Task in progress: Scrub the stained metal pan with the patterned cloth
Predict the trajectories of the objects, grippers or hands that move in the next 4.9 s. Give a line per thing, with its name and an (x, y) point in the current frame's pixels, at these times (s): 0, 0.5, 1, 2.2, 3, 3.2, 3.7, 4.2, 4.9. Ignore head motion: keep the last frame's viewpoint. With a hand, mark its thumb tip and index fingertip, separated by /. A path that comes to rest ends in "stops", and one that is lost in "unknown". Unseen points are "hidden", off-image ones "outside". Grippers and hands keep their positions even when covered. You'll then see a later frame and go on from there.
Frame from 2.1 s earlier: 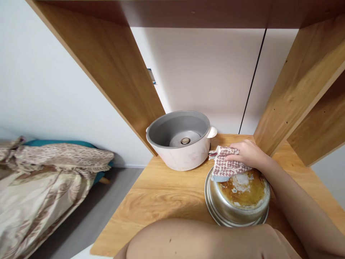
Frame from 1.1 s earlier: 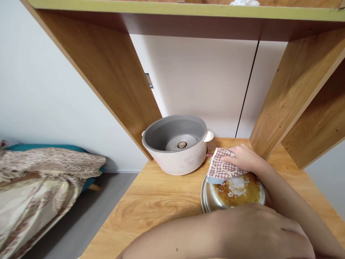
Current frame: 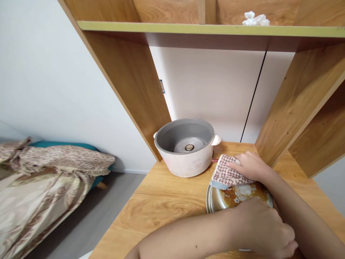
left hand: (299, 251)/(280, 240) (294, 245)/(285, 235) (289, 244)/(279, 243) (292, 249)/(284, 240) (294, 248)/(285, 239) (293, 247)/(284, 238) (294, 244)/(285, 238) (286, 237)/(291, 234) (291, 241)/(290, 235)

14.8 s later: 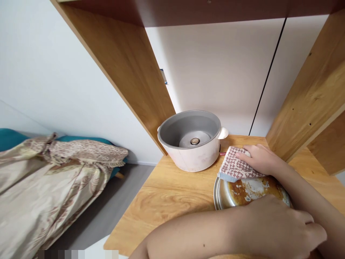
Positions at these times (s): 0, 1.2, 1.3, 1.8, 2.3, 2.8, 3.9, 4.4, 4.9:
left hand: (315, 246)/(307, 242) (314, 242)/(307, 244) (313, 240)/(306, 244) (312, 243)/(304, 245) (312, 243)/(304, 243) (312, 242)/(304, 244) (309, 240)/(303, 243) stops

